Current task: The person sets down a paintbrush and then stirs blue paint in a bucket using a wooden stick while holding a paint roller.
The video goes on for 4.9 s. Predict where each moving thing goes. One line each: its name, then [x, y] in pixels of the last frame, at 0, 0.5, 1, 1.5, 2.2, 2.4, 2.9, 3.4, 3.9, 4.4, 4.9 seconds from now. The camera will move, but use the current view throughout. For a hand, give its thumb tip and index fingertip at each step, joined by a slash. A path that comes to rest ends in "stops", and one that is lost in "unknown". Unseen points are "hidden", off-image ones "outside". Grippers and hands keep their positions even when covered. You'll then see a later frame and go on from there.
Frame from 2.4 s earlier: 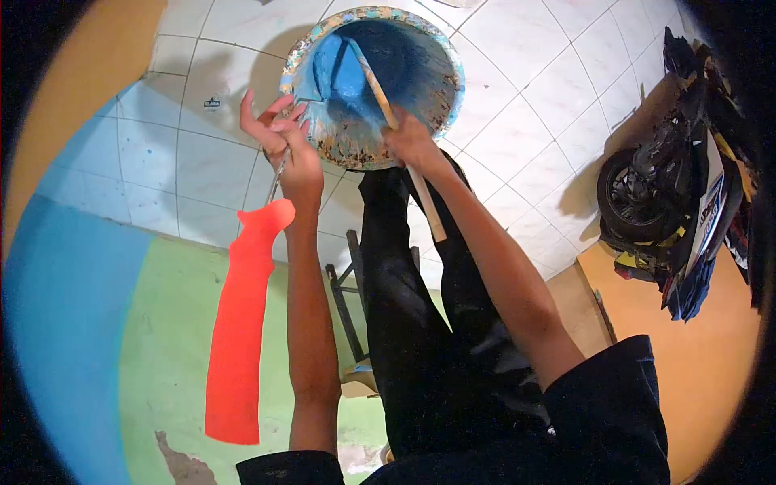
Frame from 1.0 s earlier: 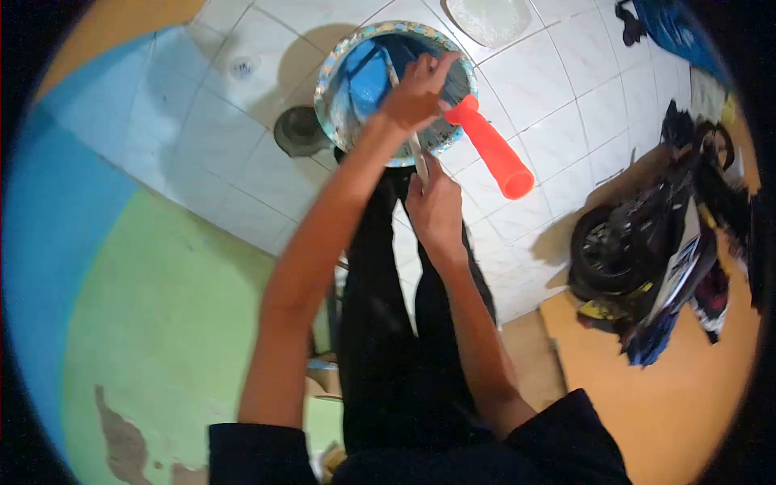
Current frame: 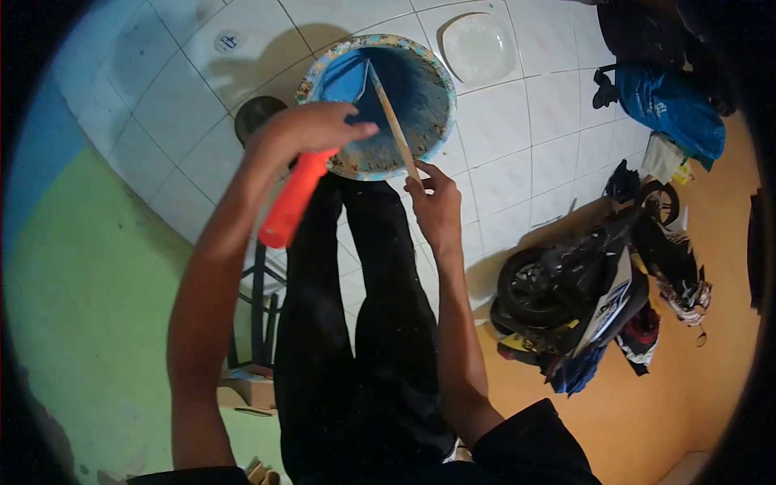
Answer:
paint roller with red handle: [308, 173] [503, 135] [517, 148] stops
wooden stirring stick: [398, 133] [384, 124] [391, 129] [366, 156] [381, 173] [381, 171] [382, 166] [380, 163] [380, 164] [378, 164] [369, 167]
left hand: [375, 133]/[351, 107] [497, 127]/[480, 117] [400, 140]/[399, 146] [381, 191]/[380, 193] [332, 61]/[332, 51] [333, 62]/[331, 53] [337, 55]/[333, 55] stops
right hand: [413, 179]/[418, 163] [391, 190]/[393, 172] [401, 188]/[403, 170] [385, 245]/[390, 212] [400, 233]/[400, 211] [402, 230]/[403, 211] [405, 223]/[404, 212] [403, 220]/[400, 208] [400, 221]/[394, 210] [393, 220]/[383, 210] [382, 224]/[373, 210]

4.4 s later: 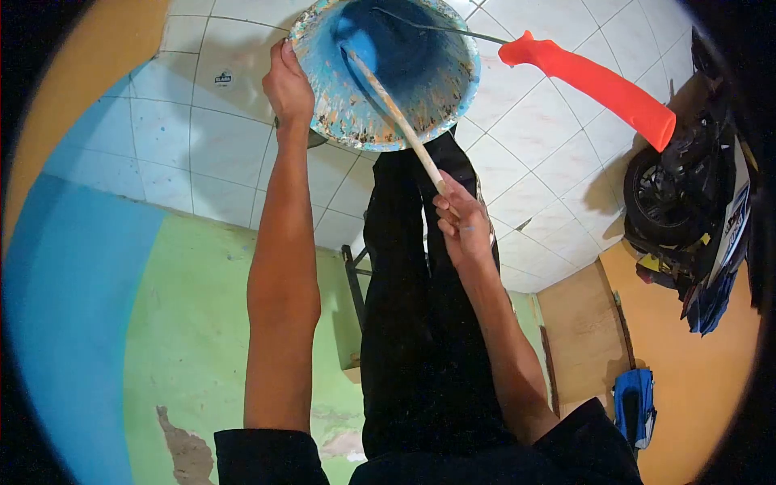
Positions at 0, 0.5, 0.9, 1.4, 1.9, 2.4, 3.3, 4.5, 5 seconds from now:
wooden stirring stick: [406, 127] [398, 135] [417, 126] [372, 120] [353, 165] [353, 162] [387, 158] [377, 137] [421, 142]
paint-splattered bucket: [384, 68] [385, 69] [381, 74] [376, 82] [377, 81] [378, 82] [377, 81] [382, 83] [396, 51]
left hand: [289, 45]/[291, 42] [288, 49]/[289, 46] [292, 103]/[291, 97] [296, 48]/[280, 32] [312, 35]/[302, 20] [313, 36]/[303, 25] [312, 37]/[301, 26] [326, 32]/[309, 29] [311, 48]/[297, 52]
right hand: [449, 188]/[438, 176] [438, 196]/[427, 180] [471, 170]/[461, 142] [409, 155]/[409, 147] [364, 222]/[366, 202] [357, 238]/[365, 210] [410, 225]/[412, 203] [393, 208]/[396, 194] [449, 208]/[450, 187]

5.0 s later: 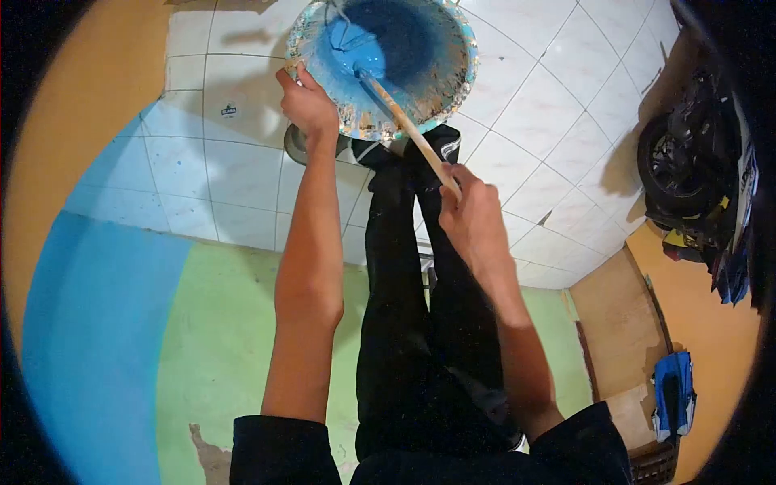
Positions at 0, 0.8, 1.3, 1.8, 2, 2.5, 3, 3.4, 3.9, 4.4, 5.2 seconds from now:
wooden stirring stick: [413, 133] [425, 128] [456, 106] [468, 66] [472, 45] [468, 21] [451, 32] [447, 60] [434, 85] [390, 113] [401, 80]
paint-splattered bucket: [382, 58] [393, 61] [388, 60] [386, 53] [385, 50] [385, 49] [385, 47] [387, 49] [392, 47] [394, 50] [408, 22]
left hand: [303, 66]/[292, 72] [314, 53]/[299, 62] [306, 56]/[289, 66] [309, 56]/[297, 69] [311, 56]/[296, 68] [310, 54]/[296, 66] [309, 54]/[293, 63] [312, 52]/[295, 62] [314, 45]/[302, 60] [314, 47]/[301, 59] [374, 71]/[391, 85]
right hand: [450, 192]/[448, 172] [463, 184]/[461, 169] [510, 154]/[504, 137] [521, 89]/[516, 76] [530, 59]/[527, 45] [525, 17]/[517, 10] [518, 19]/[509, 15] [522, 78]/[516, 71] [493, 133]/[490, 125] [413, 174]/[415, 169] [417, 135]/[421, 125]

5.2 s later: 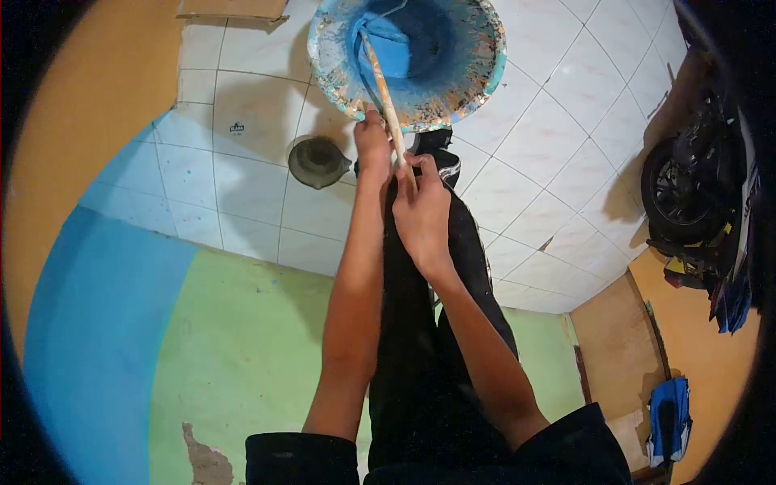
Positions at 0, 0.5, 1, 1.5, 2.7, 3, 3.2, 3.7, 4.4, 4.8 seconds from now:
wooden stirring stick: [392, 118] [407, 115] [387, 112] [406, 119] [376, 133] [374, 133] [369, 135] [406, 116] [430, 73] [432, 66]
paint-splattered bucket: [406, 53] [401, 51] [375, 48] [376, 53] [350, 68] [353, 71] [352, 73] [350, 76] [355, 85] [362, 89]
left hand: [371, 103]/[388, 117] [326, 55]/[310, 47] [362, 111]/[355, 112] [291, 47]/[279, 44] [308, 125]/[295, 135] [312, 129]/[297, 142] [313, 130]/[300, 140] [314, 135]/[308, 141] [310, 136]/[298, 139] [306, 134]/[297, 136]
right hand: [405, 173]/[410, 162] [432, 175]/[433, 161] [415, 171]/[415, 154] [448, 169]/[446, 154] [418, 183]/[414, 167] [413, 190]/[411, 172] [406, 190]/[404, 173] [458, 170]/[455, 153] [487, 73]/[482, 61] [495, 58]/[496, 56]

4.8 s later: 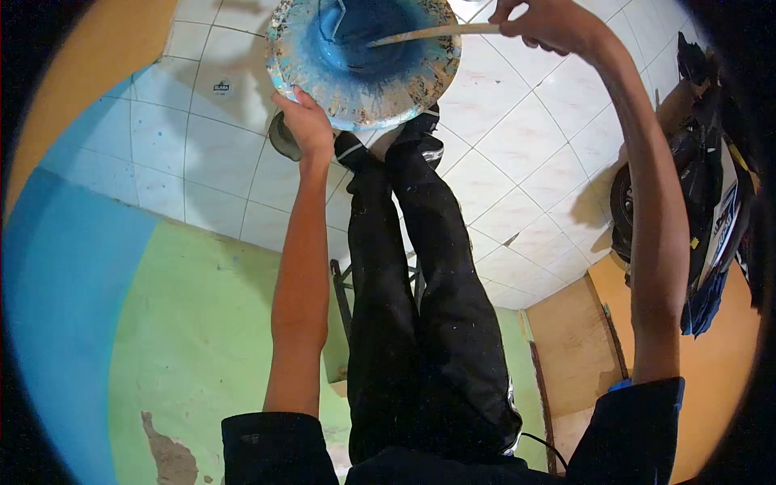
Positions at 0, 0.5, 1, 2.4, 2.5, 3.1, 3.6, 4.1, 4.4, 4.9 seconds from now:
wooden stirring stick: [449, 30] [443, 23] [444, 23] [443, 89] [439, 91] [416, 94] [437, 76] [403, 94] [397, 103] [390, 105]
paint-splattered bucket: [364, 51] [363, 50] [364, 52] [378, 42] [378, 41] [382, 44] [379, 43] [373, 52] [373, 55] [359, 54]
left hand: [299, 86]/[288, 89] [300, 87]/[285, 88] [300, 87]/[287, 89] [296, 24]/[287, 24] [295, 23]/[287, 24] [303, 20]/[290, 20] [302, 22]/[290, 21] [294, 59]/[282, 58] [293, 60]/[281, 60] [284, 81]/[276, 83]
right hand: [511, 33]/[510, 34] [502, 14]/[509, 18] [501, 8]/[508, 16] [469, 142]/[468, 132] [463, 145]/[462, 136] [454, 147]/[452, 130] [464, 147]/[467, 135] [426, 166]/[427, 149] [424, 174]/[426, 162] [426, 179]/[430, 164]

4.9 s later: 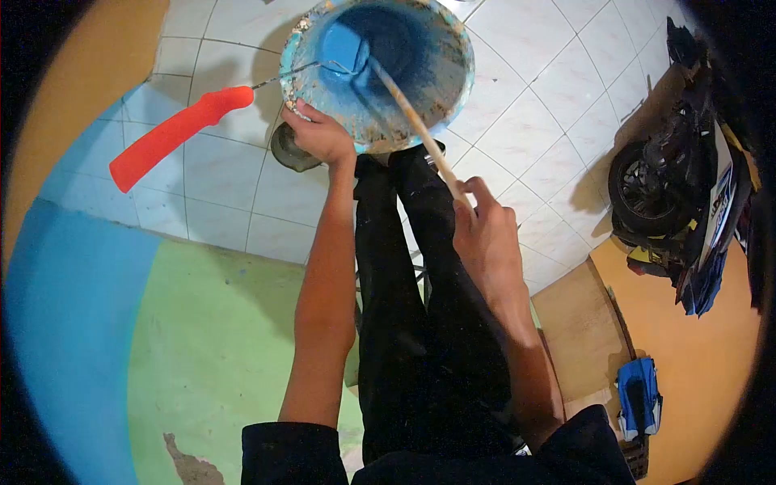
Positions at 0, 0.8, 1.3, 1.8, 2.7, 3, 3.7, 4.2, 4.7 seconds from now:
paint roller with red handle: [211, 109] [218, 134] [236, 176] [232, 153] [247, 128] [249, 126] [251, 126] [256, 124] [260, 127]
wooden stirring stick: [423, 132] [420, 90] [416, 101] [407, 118] [418, 110] [411, 127] [409, 142] [414, 148] [412, 126]
paint-splattered bucket: [377, 70] [375, 76] [377, 78] [381, 72] [389, 84] stops
left hand: [301, 101]/[290, 102] [307, 77]/[279, 64] [293, 96]/[276, 75] [293, 84]/[279, 63] [316, 73]/[298, 50] [317, 73]/[299, 51] [316, 71]/[295, 48] [320, 68]/[303, 45] [322, 71]/[304, 47]
right hand: [462, 206]/[465, 190] [428, 121]/[434, 100] [428, 147]/[437, 113] [414, 151]/[418, 127] [421, 143]/[429, 112] [421, 157]/[426, 133] [422, 174]/[418, 150] [432, 175]/[427, 157] [422, 154]/[421, 127]

